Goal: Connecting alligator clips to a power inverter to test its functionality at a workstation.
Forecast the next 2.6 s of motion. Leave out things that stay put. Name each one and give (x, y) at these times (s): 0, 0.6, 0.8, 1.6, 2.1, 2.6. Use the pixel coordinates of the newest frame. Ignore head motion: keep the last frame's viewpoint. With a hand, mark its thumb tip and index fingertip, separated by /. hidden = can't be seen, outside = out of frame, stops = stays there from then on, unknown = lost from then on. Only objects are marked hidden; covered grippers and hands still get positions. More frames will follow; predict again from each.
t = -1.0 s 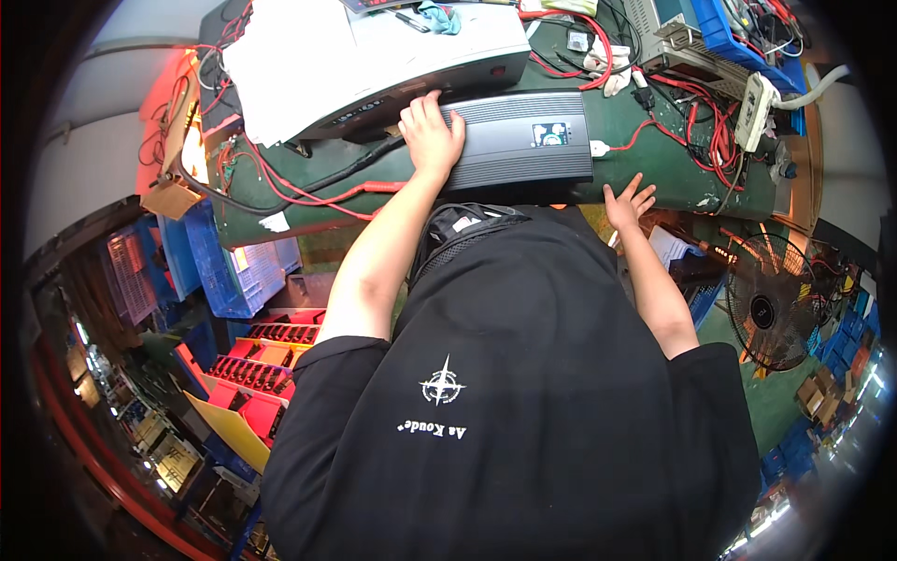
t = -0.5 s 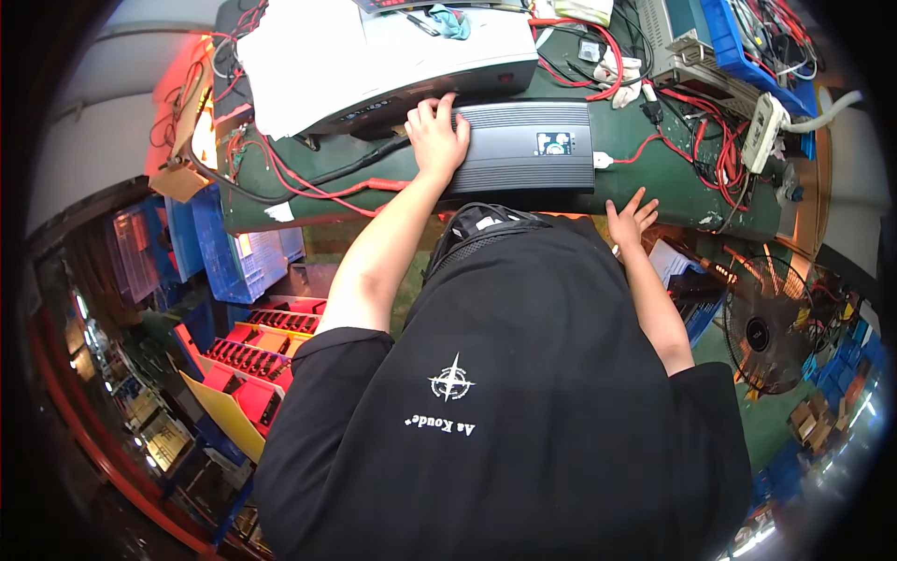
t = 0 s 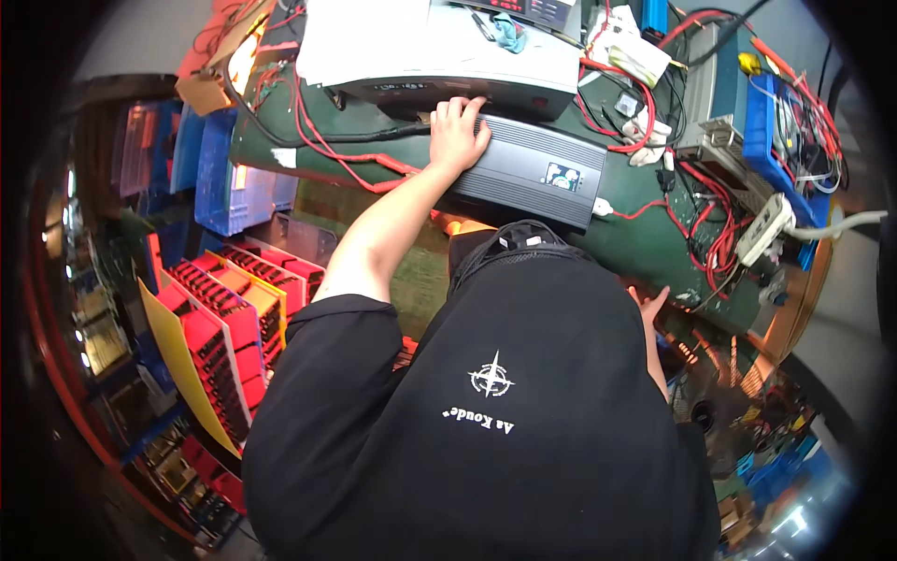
left hand: (483, 122)/(480, 99) (483, 121)/(483, 99) (492, 121)/(493, 100) (477, 120)/(469, 106) (473, 120)/(464, 120) (471, 119)/(462, 118)
right hand: (669, 285)/(646, 289) (676, 274)/(646, 265) (677, 286)/(651, 270) (651, 253)/(642, 281) (643, 246)/(625, 268) (644, 245)/(624, 265)

